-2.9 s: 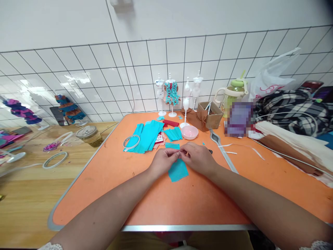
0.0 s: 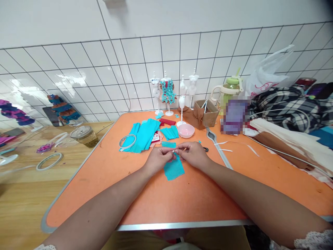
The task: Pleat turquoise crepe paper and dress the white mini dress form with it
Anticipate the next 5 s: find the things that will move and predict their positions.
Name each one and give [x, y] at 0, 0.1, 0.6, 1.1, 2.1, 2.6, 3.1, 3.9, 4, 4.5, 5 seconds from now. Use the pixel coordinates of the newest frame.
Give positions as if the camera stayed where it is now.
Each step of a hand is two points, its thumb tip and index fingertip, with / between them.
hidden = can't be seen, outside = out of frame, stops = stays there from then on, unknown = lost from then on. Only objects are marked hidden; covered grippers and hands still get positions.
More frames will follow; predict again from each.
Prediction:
left hand: [175, 153]/[179, 153] [174, 152]/[179, 152] [175, 154]/[180, 157] [174, 151]/[178, 150] [171, 148]/[175, 146] [174, 149]/[177, 149] [175, 152]/[178, 154] [176, 157]/[176, 158] stops
right hand: [176, 151]/[174, 152] [176, 152]/[174, 152] [178, 153]/[176, 154] [182, 141]/[186, 141] [198, 113]/[194, 110] [175, 147]/[173, 146] [176, 150]/[175, 152] [181, 151]/[176, 151] [180, 153]/[177, 153] [180, 154]/[178, 155] [180, 156]/[178, 156]

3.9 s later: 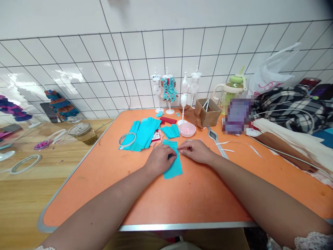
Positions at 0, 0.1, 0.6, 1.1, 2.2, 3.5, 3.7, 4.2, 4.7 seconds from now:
right hand: [182, 151]/[177, 151] [181, 152]/[177, 152] [181, 153]/[179, 154] [180, 155]/[179, 155] [181, 155]/[178, 155] [186, 158]/[178, 157] [186, 157]/[180, 158] [184, 157]/[177, 157] [185, 158]/[180, 159]

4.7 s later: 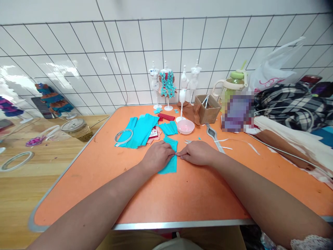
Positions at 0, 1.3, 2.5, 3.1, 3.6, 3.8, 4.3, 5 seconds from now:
turquoise crepe paper strip: [171, 158] [169, 160] [171, 158] [171, 154] [172, 155] [171, 155] [173, 153] [174, 148]
left hand: [175, 154]/[175, 155] [172, 154]/[172, 151] [171, 154]/[170, 155] [170, 152]/[168, 152] [169, 153]/[167, 151] [169, 153]/[168, 151] [168, 149]/[167, 149] [171, 147]/[169, 137]
right hand: [182, 155]/[177, 157] [181, 157]/[176, 155] [179, 152]/[177, 153] [180, 152]/[182, 153] [178, 155]/[181, 152] [178, 155]/[182, 152] [176, 141]/[184, 149] [175, 140]/[179, 146]

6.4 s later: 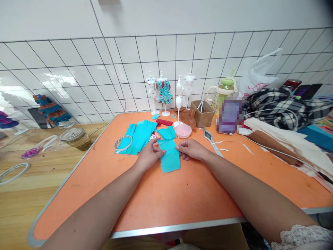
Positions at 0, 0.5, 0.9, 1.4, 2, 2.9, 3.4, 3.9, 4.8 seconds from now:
left hand: [168, 151]/[162, 140] [167, 156]/[171, 156] [169, 157]/[169, 157] [166, 156]/[166, 157] [170, 153]/[168, 152] [168, 157]/[168, 159] stops
right hand: [175, 148]/[177, 151] [180, 160]/[173, 161] [183, 156]/[176, 159] [179, 162]/[172, 160] [181, 158]/[176, 158] [179, 157]/[177, 155] [180, 155]/[178, 156] stops

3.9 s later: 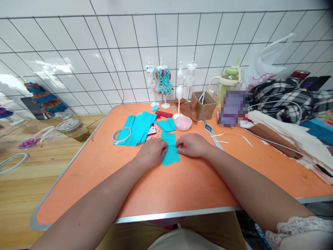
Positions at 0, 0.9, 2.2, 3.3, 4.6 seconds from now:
right hand: [179, 151]/[178, 149] [179, 149]/[178, 150] [175, 144]/[181, 149] [176, 147]/[176, 149] [180, 145]/[182, 146]

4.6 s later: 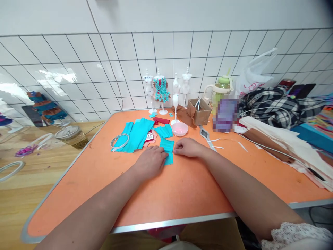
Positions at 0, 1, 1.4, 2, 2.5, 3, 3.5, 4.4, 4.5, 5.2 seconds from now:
turquoise crepe paper strip: [168, 151] [168, 150] [163, 155] stops
white double-sided tape strip: [219, 147] [201, 140] [170, 151] [165, 151] [165, 149] [191, 145] [208, 142] [210, 144] stops
left hand: [164, 159]/[168, 158] [168, 152]/[171, 148] [168, 153]/[170, 153] [164, 152]/[164, 156] [165, 150]/[165, 154] [154, 138]/[157, 132] [159, 141]/[161, 137] [163, 145]/[167, 144] [163, 145]/[167, 143] [165, 144]/[169, 143]
right hand: [177, 150]/[179, 151] [203, 143]/[204, 143] [173, 151]/[171, 154] [169, 151]/[168, 152] [169, 149]/[168, 150] [194, 132]/[191, 132] [207, 146]/[209, 142] [170, 145]/[167, 143] [169, 145]/[166, 141] [170, 145]/[167, 145]

